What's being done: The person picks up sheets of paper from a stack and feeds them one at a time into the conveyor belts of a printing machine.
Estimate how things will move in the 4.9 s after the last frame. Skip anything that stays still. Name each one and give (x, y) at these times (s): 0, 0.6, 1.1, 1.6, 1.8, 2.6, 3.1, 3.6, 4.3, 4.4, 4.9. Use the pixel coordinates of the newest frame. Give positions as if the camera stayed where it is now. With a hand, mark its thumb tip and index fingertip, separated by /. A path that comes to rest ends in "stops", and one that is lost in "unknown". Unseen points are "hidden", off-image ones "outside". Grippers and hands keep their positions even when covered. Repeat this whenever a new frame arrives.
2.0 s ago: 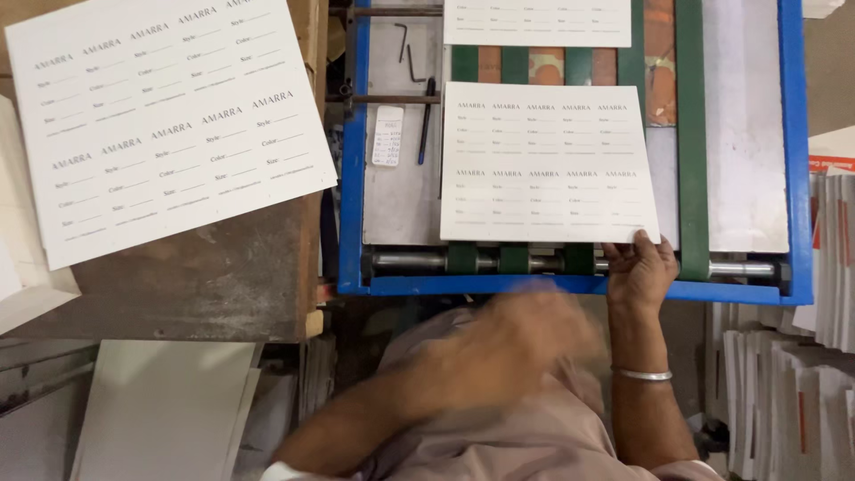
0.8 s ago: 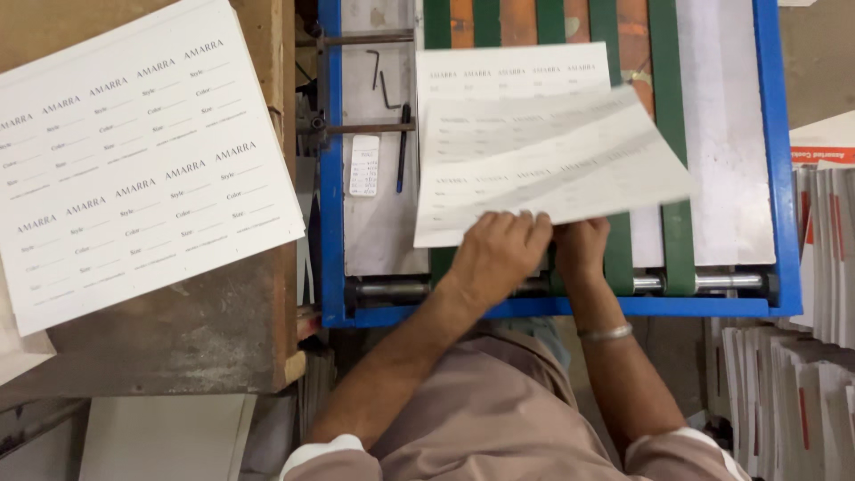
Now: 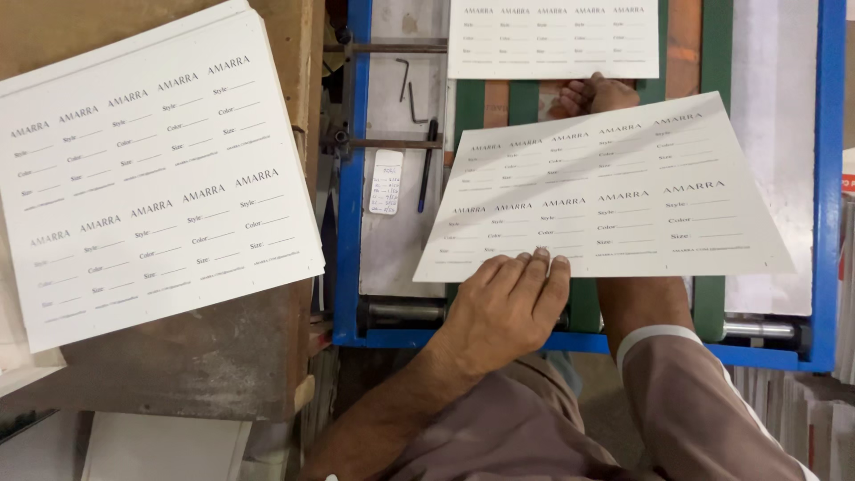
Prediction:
printed label sheet: (601, 194) (636, 165) (562, 156) (553, 29) (552, 20) hidden hidden hidden hidden hidden hidden
printed label sheet: (150, 180) (150, 180) (150, 180) (140, 203) (144, 211) (557, 97) (558, 64) (551, 47) (551, 47) (551, 47) hidden
printed label sheet: hidden hidden hidden hidden hidden (144, 226) (151, 242) (250, 213) (553, 146) (555, 122) (554, 80)
printed label sheet: hidden hidden hidden hidden hidden hidden hidden (42, 260) (146, 235) (152, 240) (144, 234)
left hand: (555, 280)/(557, 259) (591, 264)/(597, 245) (478, 328)/(472, 306) (246, 297)/(238, 280) (254, 312)/(244, 290) (357, 313)/(311, 269) (294, 317)/(283, 295) (333, 316)/(324, 270) (279, 302)/(270, 277) (280, 308)/(265, 279) (268, 300)/(252, 267)
right hand: (603, 75)/(580, 84) (687, 269)/(654, 227) (594, 237)/(589, 233) (578, 96)/(564, 94) (577, 80)/(557, 85) (617, 195)/(612, 193) (619, 126)/(609, 126) (495, 266)/(479, 247) (630, 215)/(627, 209) (628, 189)/(622, 186) (613, 198)/(623, 184)

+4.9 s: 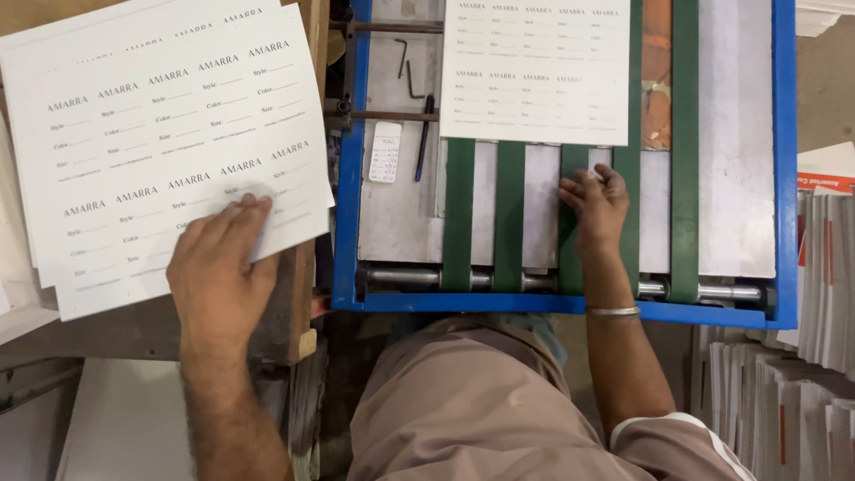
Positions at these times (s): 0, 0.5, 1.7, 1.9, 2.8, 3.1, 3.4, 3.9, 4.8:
printed label sheet: (536, 68) (535, 35) (542, 10) hidden hidden hidden hidden hidden hidden
printed label sheet: (176, 158) (176, 164) (542, 91) (537, 74) (546, 20) (546, 20) (546, 20) hidden hidden
printed label sheet: hidden hidden (187, 156) (178, 149) (243, 144) (526, 127) (559, 141) (527, 55) (527, 55)
printed label sheet: hidden hidden hidden hidden (60, 170) (60, 170) (172, 154) (188, 152) (305, 148)
left hand: (281, 239)/(269, 204) (282, 249)/(268, 208) (294, 237)/(289, 214) (278, 257)/(265, 215) (337, 245)/(327, 199) (392, 251)/(359, 206) (295, 228)/(285, 205) (265, 253)/(250, 210) (374, 240)/(367, 199)
right hand: (589, 172)/(597, 162) (529, 118)/(555, 90) (607, 148)/(599, 144) (613, 153)/(607, 154) (499, 201)/(488, 175) (571, 190)/(567, 197) (611, 188)/(610, 191) (612, 154)/(604, 154) (472, 233)/(459, 205)

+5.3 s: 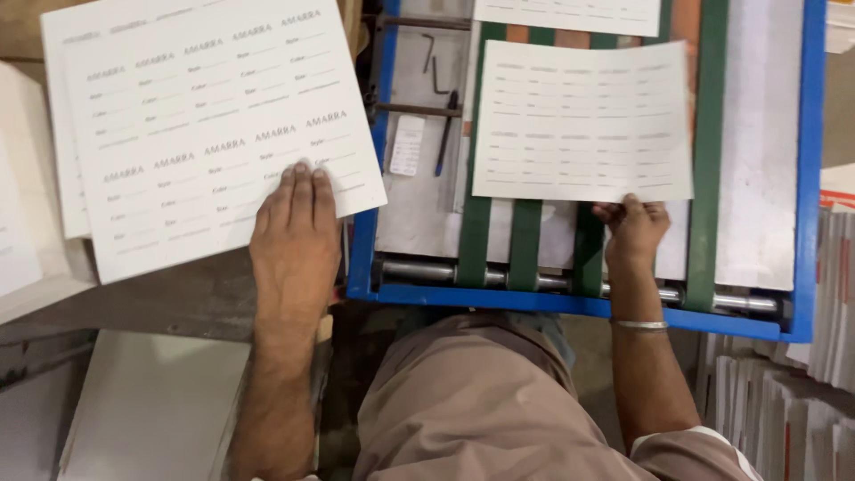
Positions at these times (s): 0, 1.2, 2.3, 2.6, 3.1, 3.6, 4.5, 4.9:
printed label sheet: (584, 122) (609, 46) hidden hidden hidden hidden hidden hidden
printed label sheet: (220, 127) (456, 107) (569, 57) (569, 57) (569, 57) (569, 57) hidden hidden
printed label sheet: hidden hidden (372, 177) (505, 233) (583, 154) (557, 128) (571, 41) (571, 41)
printed label sheet: hidden (217, 143) (224, 137) (337, 191) (250, 104) (251, 107) (283, 113) (527, 111)
left hand: (323, 205)/(316, 171) (420, 242)/(397, 195) (302, 210)/(304, 186) (447, 247)/(430, 220) (318, 212)/(314, 182) (325, 215)/(316, 184) (366, 213)/(356, 179) (399, 240)/(370, 200)
right hand: (627, 193)/(627, 184) (566, 191)/(570, 202) (596, 192)/(593, 185) (453, 272)/(432, 244) (620, 226)/(620, 226) (597, 192)/(586, 195) (516, 236)/(503, 208) (597, 205)/(591, 204)

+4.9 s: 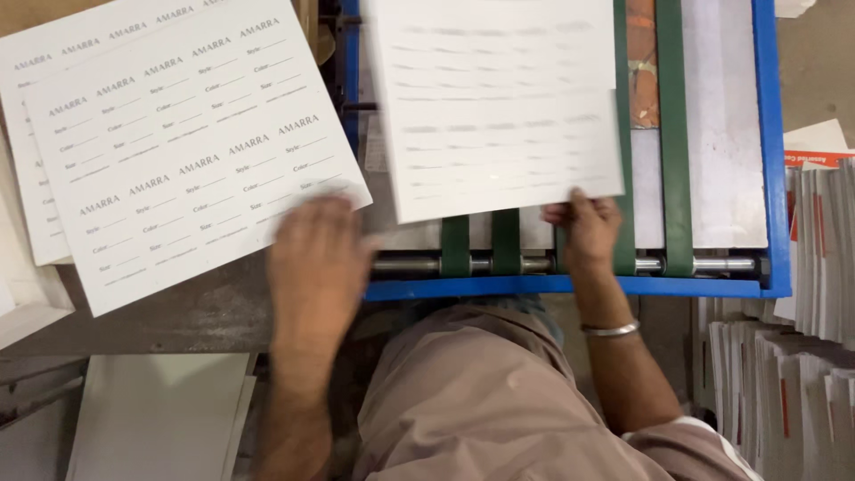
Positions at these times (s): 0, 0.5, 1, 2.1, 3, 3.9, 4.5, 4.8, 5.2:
printed label sheet: (497, 100) (529, 128) (519, 83) (519, 83) hidden hidden hidden hidden hidden
printed label sheet: (190, 144) (204, 155) (191, 159) (529, 168) (502, 64) (502, 64) (502, 64) hidden hidden
printed label sheet: hidden hidden hidden (202, 153) (192, 162) (527, 160) (515, 118) (517, 109) (517, 109)
printed label sheet: hidden hidden hidden hidden hidden (191, 161) (190, 167) (179, 165) (393, 142)
left hand: (379, 242)/(345, 204) (305, 220)/(303, 208) (309, 237)/(302, 209) (314, 213)/(313, 197) (285, 231)/(275, 195) (310, 212)/(309, 196) (303, 240)/(298, 208) (291, 238)/(293, 200) (414, 243)/(393, 203)
right hand: (575, 188)/(569, 187) (593, 191)/(584, 188) (596, 170)/(590, 171) (595, 228)/(590, 228) (547, 185)/(540, 178) (596, 215)/(593, 212) (578, 183)/(564, 185) (526, 210)/(515, 203) (528, 197)/(519, 199)

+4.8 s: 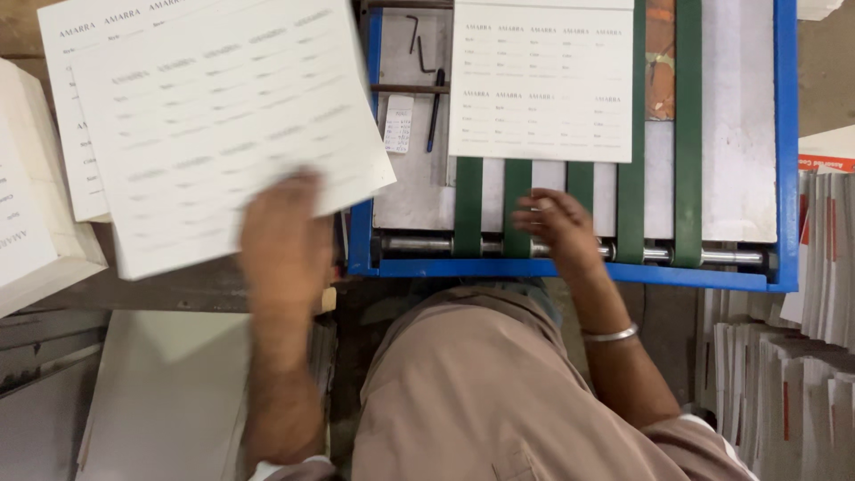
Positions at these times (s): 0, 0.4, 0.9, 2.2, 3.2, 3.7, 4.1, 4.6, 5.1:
printed label sheet: (224, 120) (424, 118) (550, 152) (543, 50) (543, 50) hidden hidden hidden hidden
printed label sheet: hidden (212, 132) (232, 122) (361, 112) (545, 128) (545, 89) (546, 62) stops
printed label sheet: hidden hidden hidden (163, 139) (224, 131) (231, 130) (223, 124) (455, 123) (546, 142)
printed label sheet: hidden hidden hidden hidden hidden hidden hidden (209, 123) (229, 124)
left hand: (311, 215)/(316, 176) (432, 227)/(414, 186) (331, 188)/(335, 170) (457, 221)/(446, 184) (315, 199)/(311, 177) (319, 212)/(315, 179) (315, 206)/(309, 162) (395, 206)/(364, 159) (325, 192)/(326, 175)
right hand: (544, 202)/(532, 195) (546, 190)/(537, 191) (616, 226)/(611, 223) (465, 219)/(449, 212) (614, 192)/(606, 191) (595, 162)/(584, 164) (542, 183)/(529, 172) (579, 172)/(570, 163) (612, 214)/(607, 211)

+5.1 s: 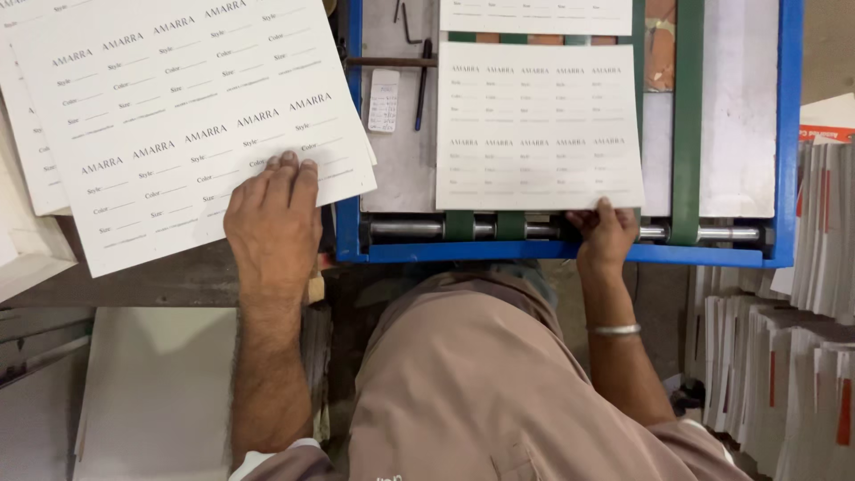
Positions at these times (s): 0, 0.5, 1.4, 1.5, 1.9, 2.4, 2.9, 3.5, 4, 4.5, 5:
printed label sheet: (538, 127) (532, 77) (525, 18) (525, 18) (525, 18) hidden hidden hidden hidden hidden hidden
printed label sheet: (198, 118) (183, 122) (549, 112) (551, 134) (533, 128) (538, 79) (538, 79) (538, 79) (538, 79) hidden hidden
printed label sheet: hidden hidden (191, 109) (192, 117) (199, 133) (155, 111) (380, 94) (539, 155) (537, 107) (528, 80) (528, 80)
printed label sheet: hidden hidden hidden hidden hidden (331, 122) (331, 122) (198, 122) (198, 113) (197, 116) (504, 101)
left hand: (308, 186)/(308, 168) (295, 214)/(290, 175) (304, 185)/(300, 144) (303, 187)/(303, 150) (308, 191)/(310, 172) (238, 197)/(233, 158) (443, 230)/(426, 182) (302, 186)/(303, 165) (314, 193)/(306, 166) (285, 203)/(278, 164) (358, 204)/(329, 159)
right hand: (606, 199)/(601, 197) (586, 154)/(573, 156) (619, 178)/(614, 173) (618, 196)/(616, 194) (599, 197)/(593, 195) (573, 176)/(561, 173) (503, 175)/(491, 180) (607, 227)/(601, 221) (593, 172)/(581, 173) (543, 189)/(533, 182) (587, 188)/(582, 191)

